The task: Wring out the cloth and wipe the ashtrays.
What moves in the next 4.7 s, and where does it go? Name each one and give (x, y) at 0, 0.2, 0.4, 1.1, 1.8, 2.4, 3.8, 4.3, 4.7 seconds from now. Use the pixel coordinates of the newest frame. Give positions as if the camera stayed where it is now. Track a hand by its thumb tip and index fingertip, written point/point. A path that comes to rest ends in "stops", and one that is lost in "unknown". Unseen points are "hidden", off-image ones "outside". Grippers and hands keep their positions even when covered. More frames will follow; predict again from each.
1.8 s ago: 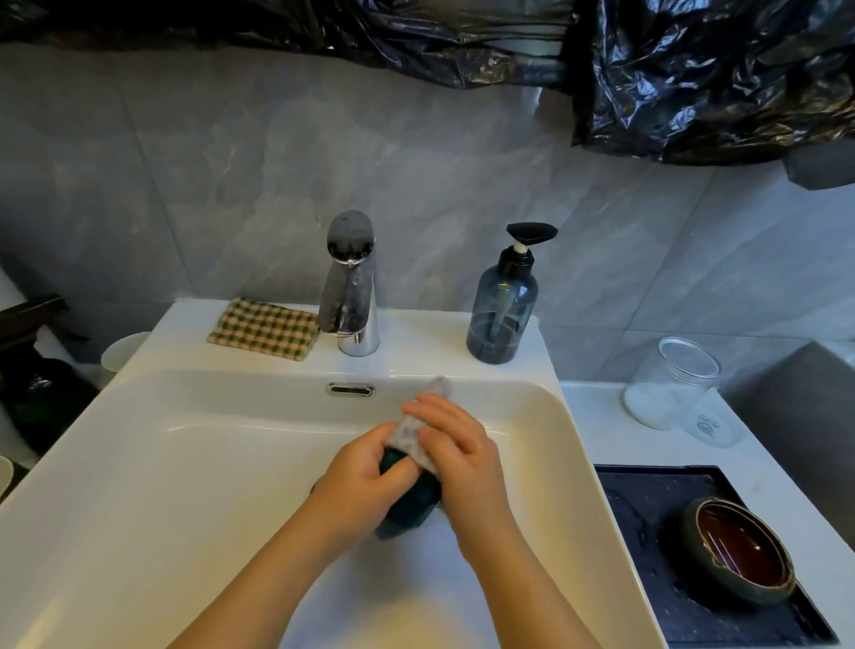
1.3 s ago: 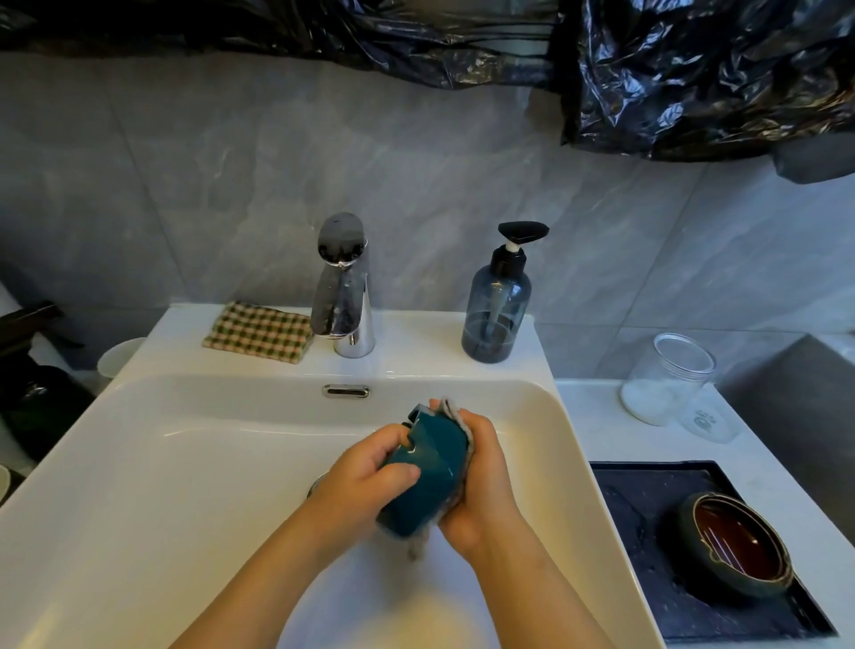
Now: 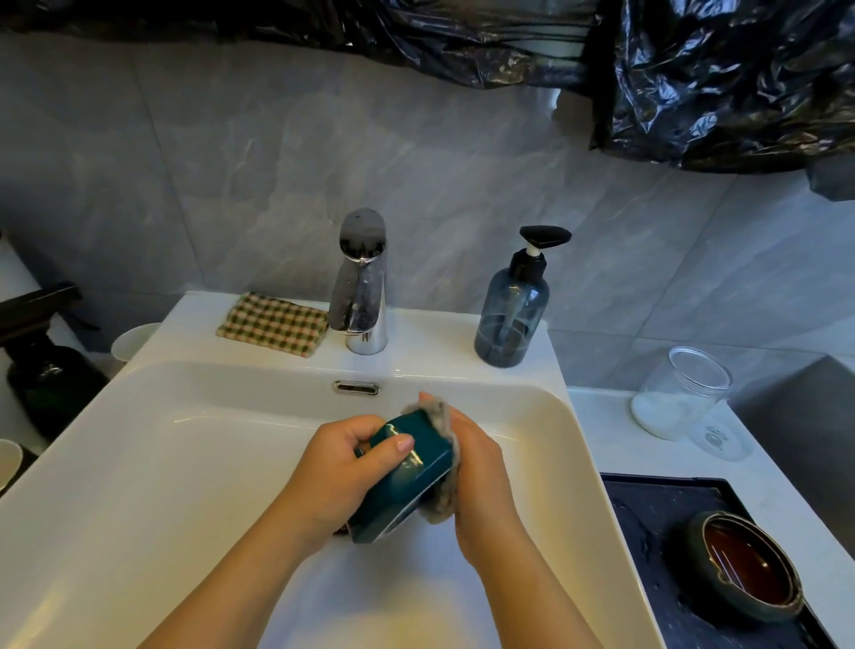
teal hexagonal ashtray: (403, 475) (406, 470) (403, 475) (399, 483) (381, 434) (366, 449) (416, 452) (410, 464) (421, 460)
gray dotted cloth: (445, 466) (448, 456) (447, 462) (438, 459) (429, 455) (416, 415) (459, 482) (449, 530) (461, 527)
left hand: (415, 430)/(409, 454) (404, 422)/(412, 444) (412, 429)/(411, 446) (407, 413)/(414, 449) (346, 385)/(391, 389) (349, 389)/(386, 403) (384, 387)/(425, 398) (410, 411)/(416, 429) (416, 422)/(428, 427)
right hand: (413, 404)/(399, 420) (439, 400)/(420, 400) (429, 399)/(411, 420) (428, 407)/(410, 427) (432, 399)/(415, 382) (377, 426)/(387, 377) (460, 400)/(406, 412) (449, 394)/(418, 423) (460, 395)/(433, 411)

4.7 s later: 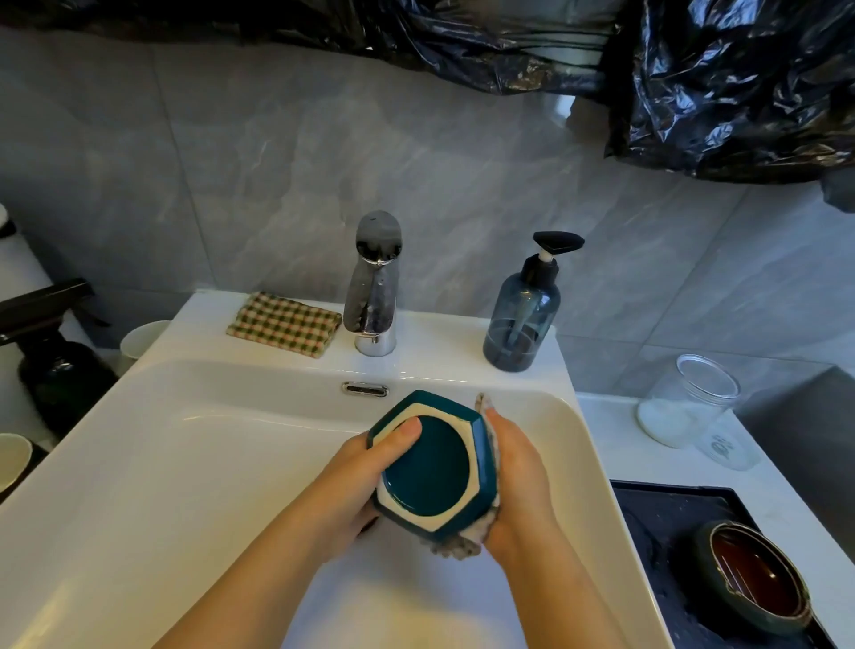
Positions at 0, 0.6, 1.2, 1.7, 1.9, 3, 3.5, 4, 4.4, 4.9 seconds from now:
teal hexagonal ashtray: (432, 464) (393, 450) (416, 443) (431, 445) (434, 479) (397, 464) (386, 461) (360, 454) (381, 460) (379, 466)
gray dotted cloth: (470, 533) (437, 450) (472, 470) (456, 516) (485, 530) (471, 451) (431, 467) (395, 453) (415, 452) (412, 452)
left hand: (428, 425)/(438, 431) (391, 398)/(418, 413) (393, 392)/(417, 402) (411, 407)/(435, 416) (419, 415)/(444, 430) (391, 413)/(420, 431) (379, 404)/(418, 422) (356, 392)/(408, 425) (383, 409)/(420, 436) (387, 417)/(420, 436)
right hand: (471, 399)/(443, 415) (445, 398)/(433, 372) (484, 391)/(435, 391) (493, 403)/(450, 410) (479, 396)/(440, 427) (515, 397)/(493, 409) (464, 398)/(427, 427) (380, 457)/(374, 414) (361, 473)/(358, 427) (364, 466)/(349, 437)

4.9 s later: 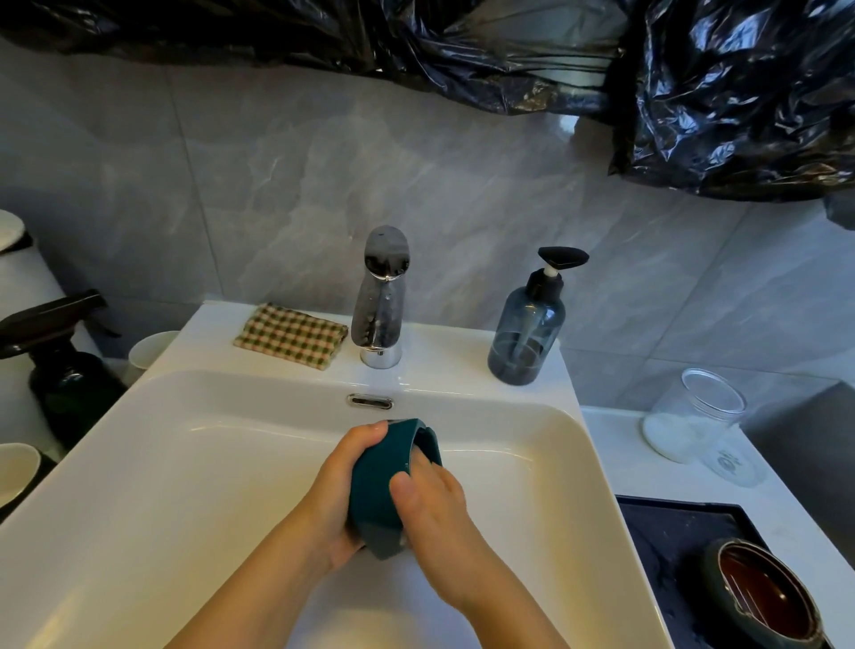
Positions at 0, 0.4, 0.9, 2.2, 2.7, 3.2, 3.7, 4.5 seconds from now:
teal hexagonal ashtray: (385, 479) (388, 469) (373, 467) (395, 474) (366, 481) (374, 472) (391, 466) (363, 458)
gray dotted cloth: (417, 465) (415, 465) (412, 465) (428, 524) (424, 510) (419, 498) (433, 482) (404, 494)
left hand: (393, 429)/(425, 449) (394, 420)/(391, 416) (372, 410)/(405, 433) (408, 446)/(394, 408) (380, 420)/(399, 454) (371, 412)/(395, 435) (394, 427)/(424, 421) (358, 406)/(403, 425)
right hand: (371, 480)/(354, 449) (365, 488)/(365, 436) (363, 529)/(357, 477) (382, 511)/(375, 459) (353, 551)/(347, 474) (367, 527)/(359, 474) (363, 496)/(373, 466) (352, 509)/(360, 451)

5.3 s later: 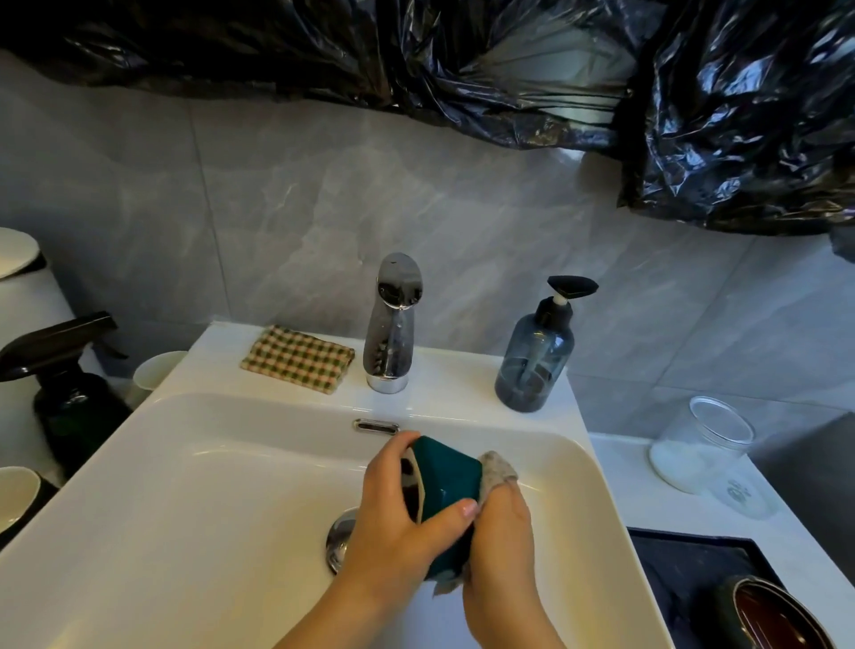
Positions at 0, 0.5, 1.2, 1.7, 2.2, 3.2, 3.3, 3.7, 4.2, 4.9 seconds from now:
teal hexagonal ashtray: (444, 498) (394, 492) (425, 541) (435, 504) (421, 506) (465, 491) (501, 506) (795, 589) (750, 606) (675, 606)
gray dotted cloth: (492, 478) (410, 488) (474, 475) (483, 485) (475, 475) (539, 557) (604, 558) outside outside outside
left hand: (478, 505)/(427, 432) (384, 439)/(434, 458) (435, 488)/(464, 508) (453, 489)/(434, 427) (410, 470)/(392, 441) (418, 469)/(420, 460) (455, 477)/(462, 472) (740, 556)/(687, 531) (703, 578)/(654, 559) (626, 612)/(584, 589)
right hand: (481, 450)/(449, 451) (410, 489)/(400, 513) (447, 481)/(442, 451) (440, 479)/(432, 478) (475, 463)/(478, 454) (567, 486)/(532, 503) (641, 487)/(607, 489) outside outside outside

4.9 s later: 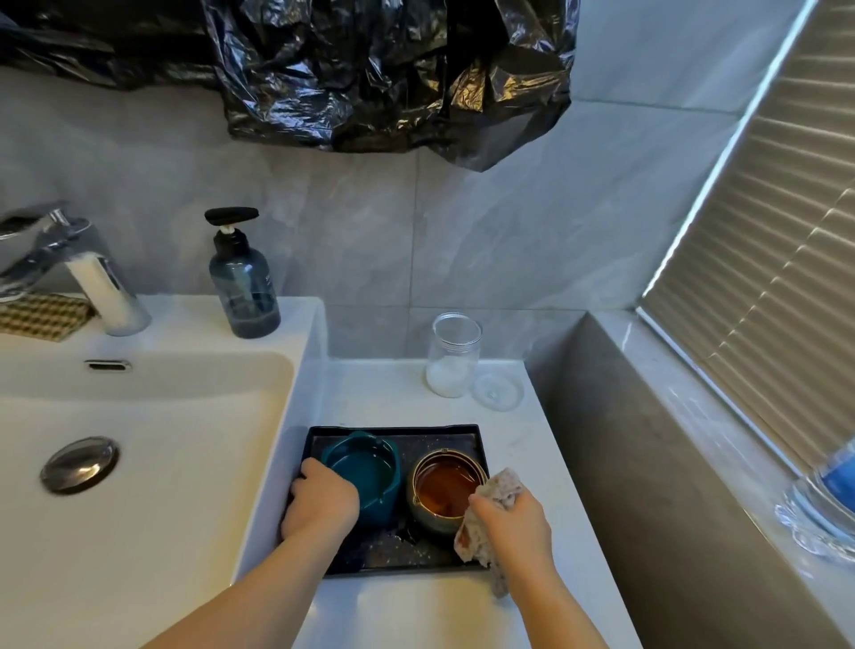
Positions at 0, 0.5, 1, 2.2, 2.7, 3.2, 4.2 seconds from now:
gray dotted cloth: (485, 522) (512, 527) (553, 520) (492, 561) (465, 562) (489, 566) (491, 545)
round brown and green ashtray: (445, 490) (456, 489) (476, 475) (479, 523) (461, 527) (477, 542) (468, 520)
left hand: (323, 487)/(304, 477) (452, 520)/(451, 497) (489, 504)/(481, 501) (479, 498)/(496, 550) (478, 503)/(494, 552) (466, 479)/(497, 529) (468, 439)/(492, 477)
right hand: (478, 488)/(482, 488) (517, 476)/(538, 479) (563, 482)/(563, 479) (488, 481)/(461, 474) (495, 481)/(471, 471) (503, 468)/(461, 493) (501, 472)/(472, 482)

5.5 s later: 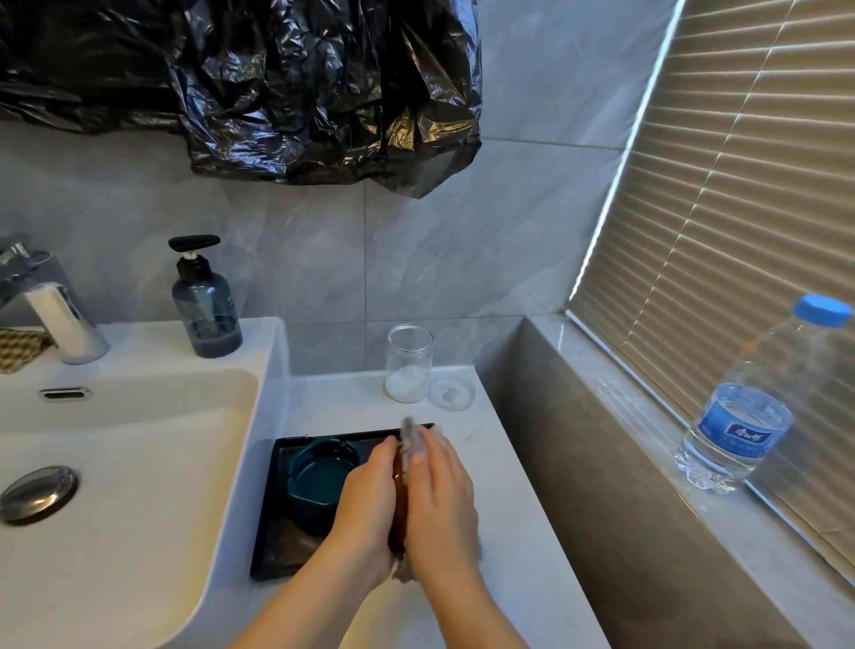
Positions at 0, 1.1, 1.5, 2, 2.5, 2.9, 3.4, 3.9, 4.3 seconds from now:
gray dotted cloth: (410, 448) (446, 491) (409, 506) (398, 502) (410, 498) (405, 517) (388, 537) (386, 528) (384, 512)
round brown and green ashtray: (399, 492) (391, 518) (382, 518) (370, 501) (380, 494) (370, 506) (375, 491) (371, 502) (362, 508)
left hand: (403, 435)/(436, 456) (389, 457)/(423, 492) (392, 456)/(418, 483) (377, 443)/(413, 486) (391, 471)/(415, 476) (365, 461)/(409, 488) (355, 439)/(409, 475) (362, 451)/(410, 480) (350, 460)/(400, 484)
right hand: (421, 442)/(413, 421) (451, 436)/(441, 453) (382, 471)/(383, 465) (357, 531)/(359, 511) (358, 533)/(359, 500) (342, 561)/(391, 559) (342, 545)/(374, 557) (350, 555)/(386, 566) (390, 556)/(371, 534)

